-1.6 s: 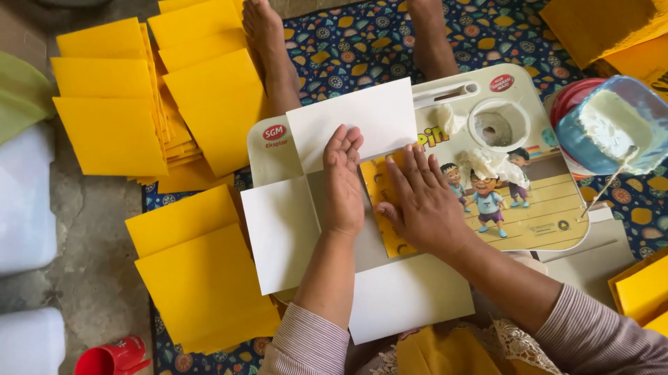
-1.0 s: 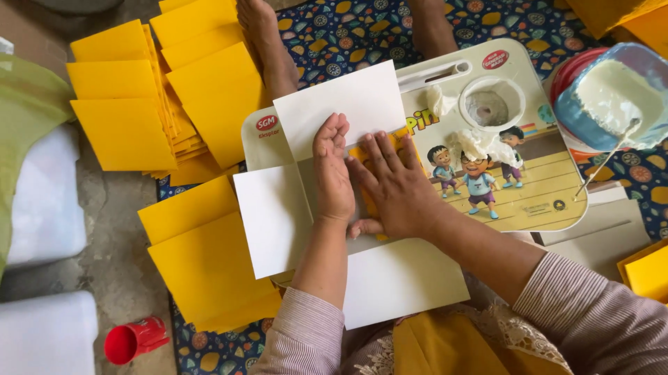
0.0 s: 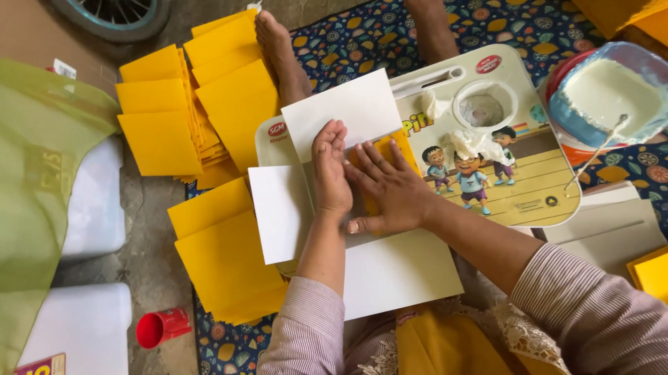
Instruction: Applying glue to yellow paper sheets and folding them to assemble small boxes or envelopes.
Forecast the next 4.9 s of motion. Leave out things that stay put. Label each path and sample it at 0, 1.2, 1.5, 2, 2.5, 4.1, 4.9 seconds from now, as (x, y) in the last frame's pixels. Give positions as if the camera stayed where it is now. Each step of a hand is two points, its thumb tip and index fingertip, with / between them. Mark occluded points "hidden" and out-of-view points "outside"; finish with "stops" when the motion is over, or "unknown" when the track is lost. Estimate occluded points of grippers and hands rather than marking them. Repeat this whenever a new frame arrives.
yellow and white flapped paper wrapper with grey card: (363, 193) (365, 185) (366, 195) (369, 200) (368, 202) (372, 203) (378, 199)
thin glue brush stick: (595, 154) (595, 154) (595, 154) hidden hidden hidden (340, 158)
left hand: (323, 145)/(334, 123) (368, 162)/(370, 139) (395, 169)/(386, 151) (419, 193)/(398, 151) (408, 221)/(386, 177) (412, 226)/(388, 180) (412, 229)/(388, 182)
right hand: (349, 232)/(349, 161) (399, 203)/(395, 182) (494, 226)/(500, 214) (590, 182)/(575, 167) outside unknown

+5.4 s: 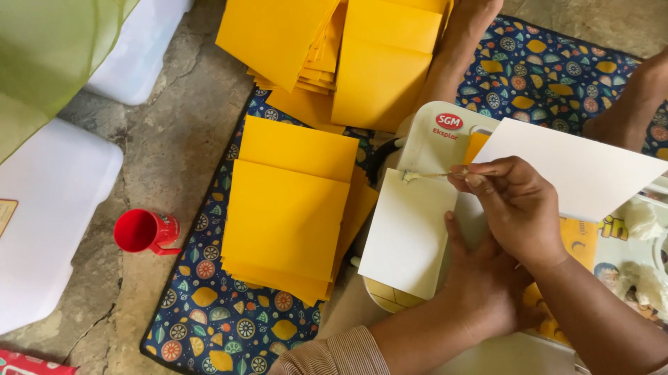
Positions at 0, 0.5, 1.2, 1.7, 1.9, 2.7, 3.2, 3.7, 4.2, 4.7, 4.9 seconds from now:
thin glue brush stick: (449, 174) (478, 170) (482, 190) (426, 177) (420, 186) (392, 274) (387, 262) (422, 181) (401, 250) (431, 278) (437, 281)
left hand: (546, 319)/(549, 254) (538, 323)/(543, 262) (536, 320)/(544, 255) (539, 321)/(549, 257) (541, 322)/(552, 254) (545, 288)/(552, 251) (541, 289)/(546, 252) (551, 321)/(540, 246) (539, 289)/(540, 258) (545, 297)/(549, 254) (547, 297)/(548, 245)
right hand: (477, 178)/(473, 173) (528, 174)/(524, 170) (522, 194)/(517, 190) (465, 179)/(461, 174) (455, 187)/(451, 180) (425, 274)/(420, 266) (420, 264)/(417, 252) (450, 176)/(455, 172) (433, 252)/(426, 240) (458, 274)/(455, 260) (467, 274)/(464, 261)

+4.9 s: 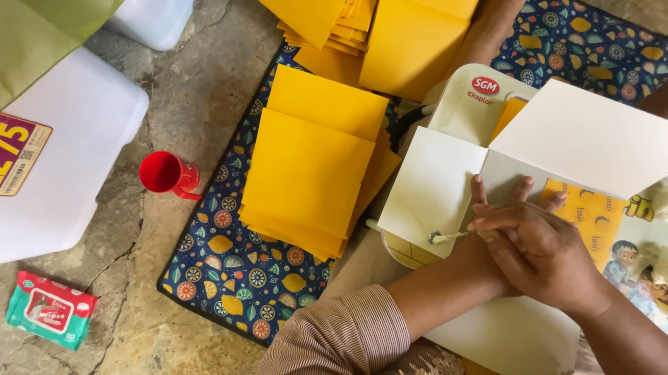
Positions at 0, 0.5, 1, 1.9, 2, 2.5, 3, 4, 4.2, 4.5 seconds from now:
yellow and white flapped paper wrapper with grey card: (536, 229) (536, 229) (537, 229) (538, 229) (537, 229) (536, 229) (533, 227) (525, 228) (528, 227) (518, 227)
thin glue brush stick: (459, 234) (466, 238) (466, 244) (449, 241) (449, 241) (428, 246) (453, 251) (648, 266) outside outside
left hand: (562, 267)/(571, 217) (564, 270)/(570, 214) (565, 271)/(570, 228) (556, 261)/(565, 228) (561, 258)/(570, 225) (550, 277)/(566, 229) (561, 274)/(570, 226) (551, 278)/(561, 222) (541, 267)/(560, 219) (540, 260)/(556, 213)
right hand: (487, 235)/(487, 221) (494, 235)/(493, 221) (489, 237)/(494, 226) (479, 245)/(482, 235) (476, 246)/(480, 238) (461, 265)/(457, 256) (482, 265)/(485, 256) (624, 292)/(627, 287) outside outside

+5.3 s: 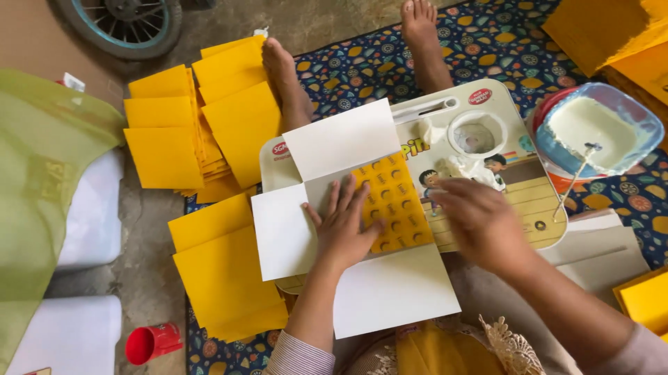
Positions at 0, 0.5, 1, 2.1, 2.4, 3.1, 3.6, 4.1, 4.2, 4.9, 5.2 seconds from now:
thin glue brush stick: (573, 181) (573, 181) (573, 181) (573, 181) (573, 181) (573, 181) (616, 159) (610, 129) (612, 128) (591, 123) (435, 132)
left hand: (380, 226)/(363, 187) (328, 220)/(312, 182) (307, 231)/(295, 198) (351, 187)/(348, 160) (380, 249)/(360, 195) (371, 223)/(358, 190) (373, 207)/(357, 182) stops
right hand: (453, 213)/(439, 197) (371, 216)/(379, 163) (372, 217)/(381, 162) (375, 224)/(382, 159) (374, 226)/(380, 162) (615, 195)/(603, 189) (627, 166)/(625, 174) (631, 127)/(631, 133) (643, 124)/(642, 129) (635, 108)/(629, 106) (467, 128)/(466, 125)

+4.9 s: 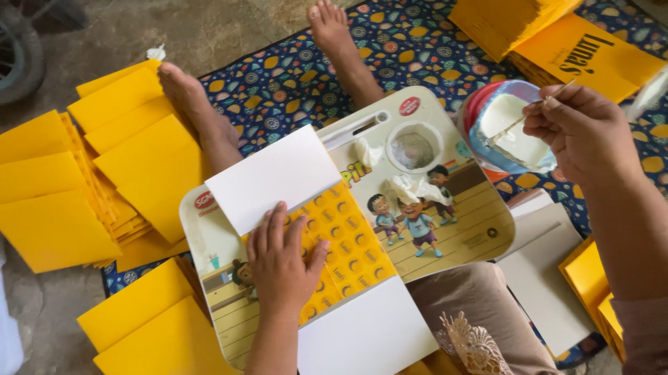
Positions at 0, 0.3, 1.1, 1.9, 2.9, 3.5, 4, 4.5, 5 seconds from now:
thin glue brush stick: (519, 121) (380, 156) (323, 137) (343, 176) (302, 139) (227, 178) (233, 163) (312, 126) (344, 166)
right hand: (553, 100)/(547, 98) (405, 145)/(403, 142) (327, 127)/(331, 129) (358, 176)/(351, 176) (304, 131)/(304, 133) (229, 173)/(222, 176) (233, 153)/(233, 155) (318, 111)/(321, 116) (355, 152)/(354, 155)

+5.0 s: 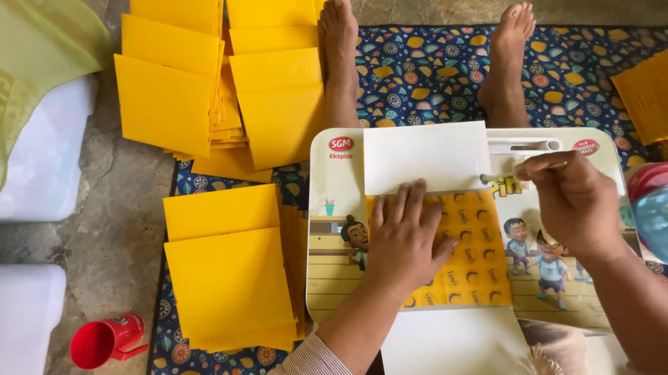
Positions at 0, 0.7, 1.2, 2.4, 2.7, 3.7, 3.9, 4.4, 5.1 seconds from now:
thin glue brush stick: (511, 175) (507, 130) (499, 142) (382, 125) (380, 127) (383, 159) (384, 183) (391, 179) (396, 143)
right hand: (536, 167)/(535, 169) (531, 129)/(530, 130) (516, 132)/(515, 136) (395, 114)/(391, 116) (396, 133)/(390, 133) (401, 171)/(393, 168) (418, 192)/(400, 187) (419, 172)/(406, 169) (415, 140)/(410, 138)

